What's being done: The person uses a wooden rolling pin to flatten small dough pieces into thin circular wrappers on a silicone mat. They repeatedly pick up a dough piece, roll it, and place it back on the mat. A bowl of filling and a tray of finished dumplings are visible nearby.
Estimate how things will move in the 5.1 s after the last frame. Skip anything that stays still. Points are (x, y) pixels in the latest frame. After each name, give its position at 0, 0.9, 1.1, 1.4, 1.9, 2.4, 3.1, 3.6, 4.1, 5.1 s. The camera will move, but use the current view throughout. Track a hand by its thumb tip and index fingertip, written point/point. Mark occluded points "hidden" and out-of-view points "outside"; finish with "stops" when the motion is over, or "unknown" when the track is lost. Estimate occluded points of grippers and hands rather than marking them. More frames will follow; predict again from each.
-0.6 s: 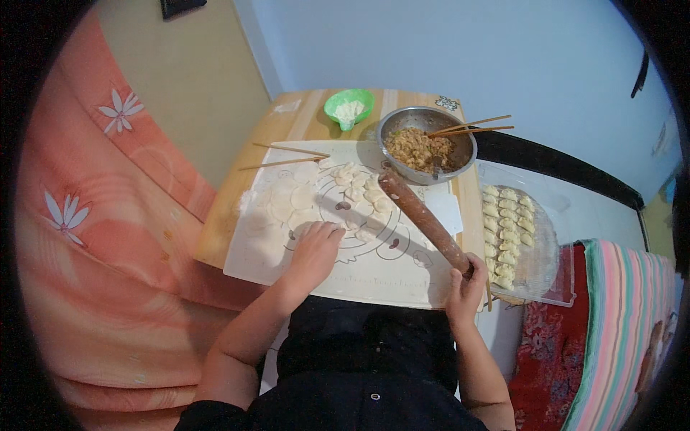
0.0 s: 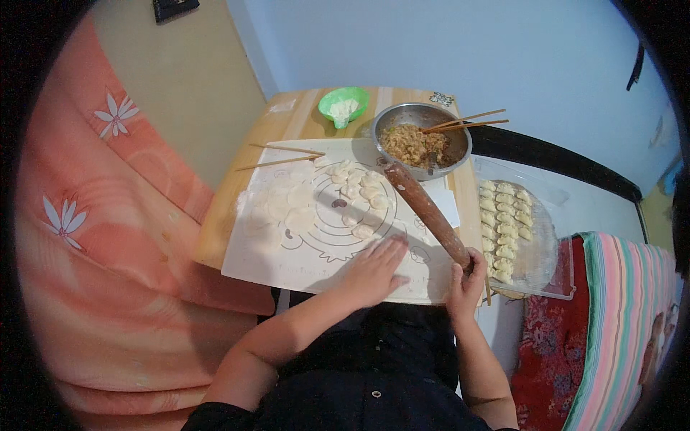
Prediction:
wooden rolling pin: (428, 215) (423, 214) (422, 211) (424, 209) (389, 231) (388, 251) (382, 248) (375, 246) (381, 286) (383, 297)
small pale dough piece: (363, 231) hidden hidden hidden (392, 246) (389, 252) (383, 261) (380, 252) (387, 264) (389, 266)
left hand: (405, 278)/(402, 243) (398, 273)/(396, 239) (400, 272)/(398, 236) (396, 291)/(399, 254) (364, 221)/(356, 194) (363, 246)/(357, 220) (357, 236)/(354, 212) (349, 239)/(342, 211) (378, 266)/(385, 255) (366, 270)/(375, 247)
right hand: (455, 264)/(470, 249) (452, 264)/(467, 248) (452, 261)/(466, 246) (454, 262)/(467, 246) (415, 231)/(434, 201) (416, 254)/(427, 227) (408, 243)/(427, 215) (406, 247)/(422, 218) (420, 294)/(412, 277) (431, 306)/(425, 288)

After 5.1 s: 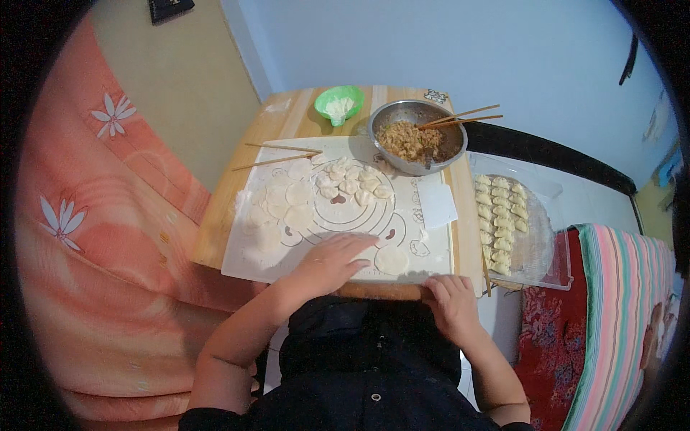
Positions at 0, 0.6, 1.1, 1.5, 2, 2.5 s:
wooden rolling pin: (384, 291) (383, 271) (419, 205) (436, 200) (430, 202) (424, 207)
left hand: (366, 265)/(374, 241) (359, 269)/(359, 239) (387, 295)/(386, 257) (418, 300)/(421, 260) (344, 220)/(334, 194) (399, 290)/(398, 255)
right hand: (431, 298)/(425, 281) (422, 283)/(423, 260) (450, 257)/(459, 239) (455, 254)/(466, 239) (452, 256)/(462, 241) (448, 259)/(459, 244)

